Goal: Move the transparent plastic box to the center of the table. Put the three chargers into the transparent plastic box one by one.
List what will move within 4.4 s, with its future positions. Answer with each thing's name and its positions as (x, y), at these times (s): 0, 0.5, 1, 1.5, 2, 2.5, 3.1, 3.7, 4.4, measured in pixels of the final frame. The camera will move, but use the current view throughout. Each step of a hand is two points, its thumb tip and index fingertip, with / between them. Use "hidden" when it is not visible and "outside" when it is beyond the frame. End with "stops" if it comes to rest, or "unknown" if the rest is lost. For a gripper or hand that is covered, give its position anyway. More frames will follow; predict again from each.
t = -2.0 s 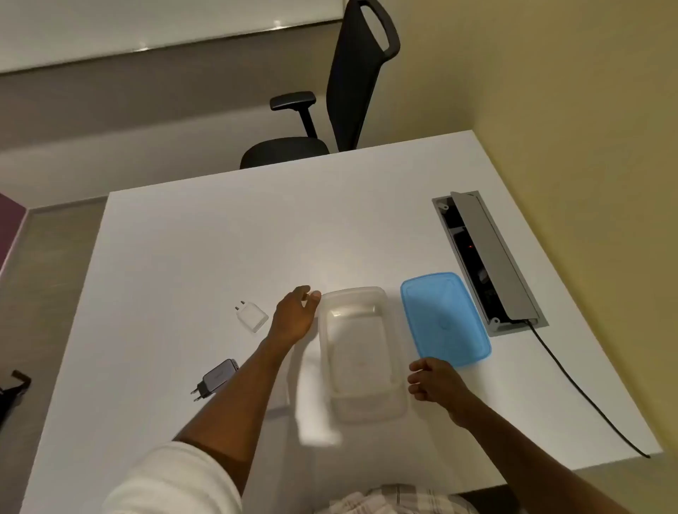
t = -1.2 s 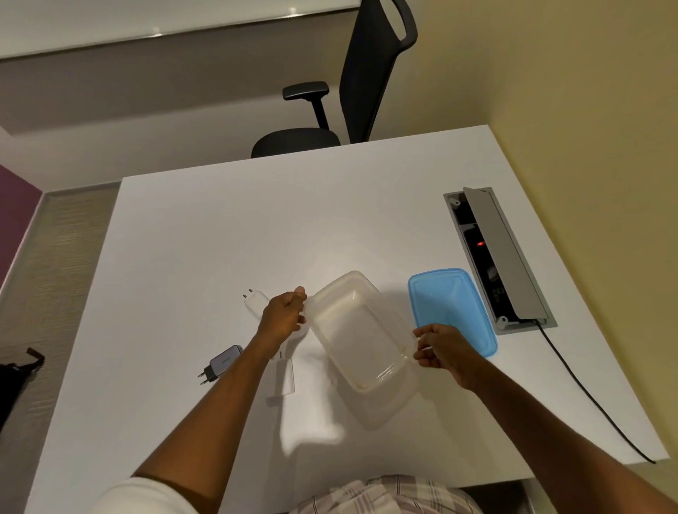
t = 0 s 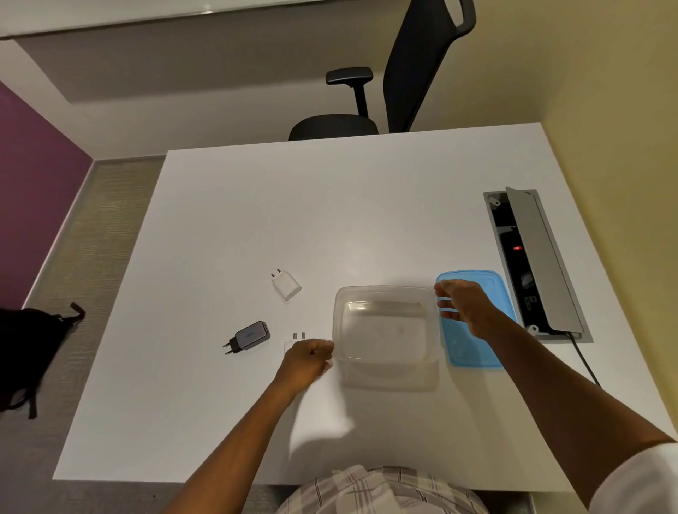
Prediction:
large white charger: (296, 347) (296, 347) (296, 347) (286, 358) (276, 366) (342, 320) (346, 325) stops
dark gray charger: (250, 336) (250, 336) (250, 336) (250, 336) (250, 336) (250, 336) (250, 336) (250, 336) (269, 326)
left hand: (330, 345)/(336, 354) (287, 369)/(297, 370) (264, 385)/(259, 369) (268, 392)/(255, 366) stops
right hand: (442, 284)/(434, 290) (456, 350)/(445, 357) (357, 385)/(349, 397) (285, 380)/(299, 337) (276, 387)/(282, 343) (339, 343)/(354, 308) (349, 346)/(353, 311) (278, 338)/(262, 315) (280, 337)/(269, 313)

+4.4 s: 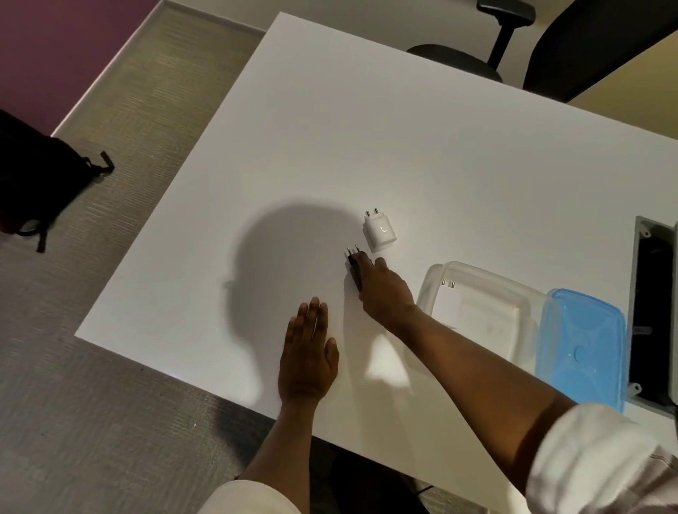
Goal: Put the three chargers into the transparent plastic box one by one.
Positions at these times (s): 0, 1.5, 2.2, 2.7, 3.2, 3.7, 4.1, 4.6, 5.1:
dark gray charger: (356, 270) (471, 312) stops
small white charger: (379, 230) (379, 230) (369, 232) (406, 271) (462, 327) (498, 319) (492, 318) (489, 324) (489, 324)
left hand: (329, 338)/(319, 307) (329, 340)/(319, 307) (329, 338)/(319, 307) (329, 339)/(319, 307) (328, 340)/(319, 308) (329, 341)/(320, 309) (328, 340)/(320, 308) (330, 340)/(320, 308) (443, 328)/(429, 303)
right hand: (365, 288)/(361, 256) (467, 320)/(487, 295) (382, 251)/(373, 222) (362, 326)/(364, 292) (448, 348)/(471, 306) (486, 338)/(503, 307) (482, 339)/(500, 307) (510, 333)/(524, 307) (546, 362)/(561, 348)

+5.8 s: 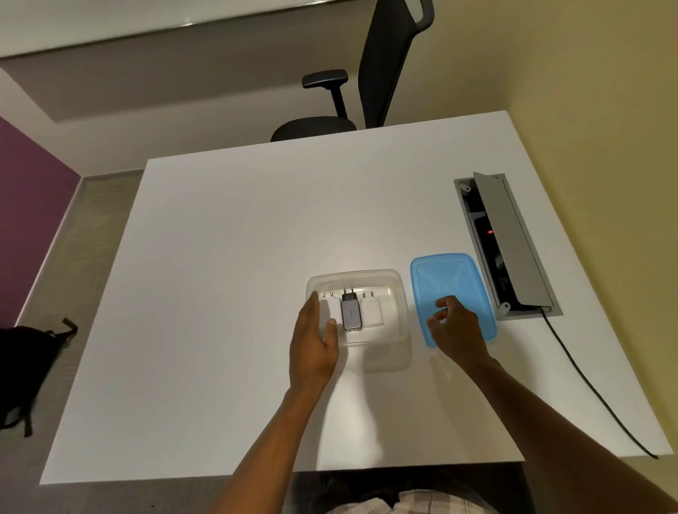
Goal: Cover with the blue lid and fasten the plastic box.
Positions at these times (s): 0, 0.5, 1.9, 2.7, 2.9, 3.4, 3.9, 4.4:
blue plastic lid: (452, 298) (452, 298) (467, 267) (374, 300) (362, 304) (357, 307) stops
left hand: (330, 318)/(314, 292) (463, 346)/(456, 309) (427, 306)/(432, 298) (312, 300)/(314, 303) (306, 320)/(309, 306) (322, 316)/(313, 299) (318, 324)/(312, 309) (317, 324)/(313, 322)
right hand: (432, 318)/(438, 306) (495, 329)/(504, 316) (509, 311)/(510, 310) (448, 334)/(442, 324) (436, 331)/(432, 316) (402, 326)/(407, 303) (400, 330)/(403, 299) (400, 328)/(409, 329)

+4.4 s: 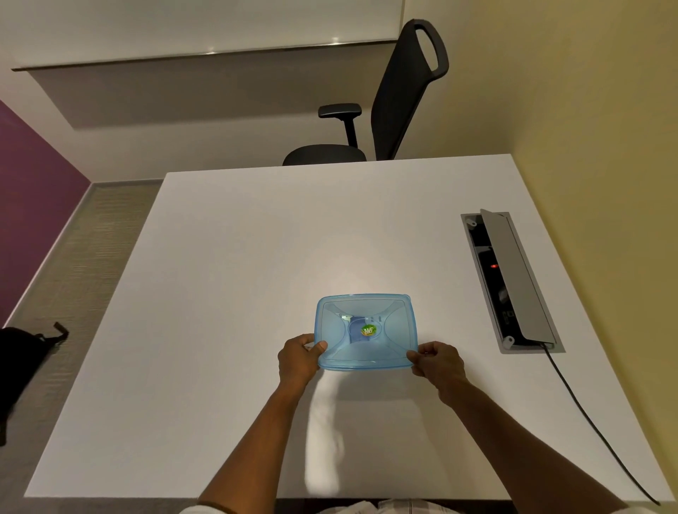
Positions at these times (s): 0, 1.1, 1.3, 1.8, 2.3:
left hand: (327, 345)/(322, 343) (324, 340)/(315, 356) (316, 322)/(314, 332) (323, 301)/(325, 307) (320, 304)/(325, 306)
right hand: (408, 355)/(417, 356) (407, 353)/(418, 359) (409, 332)/(420, 341) (401, 293)/(403, 300) (402, 297)/(406, 304)

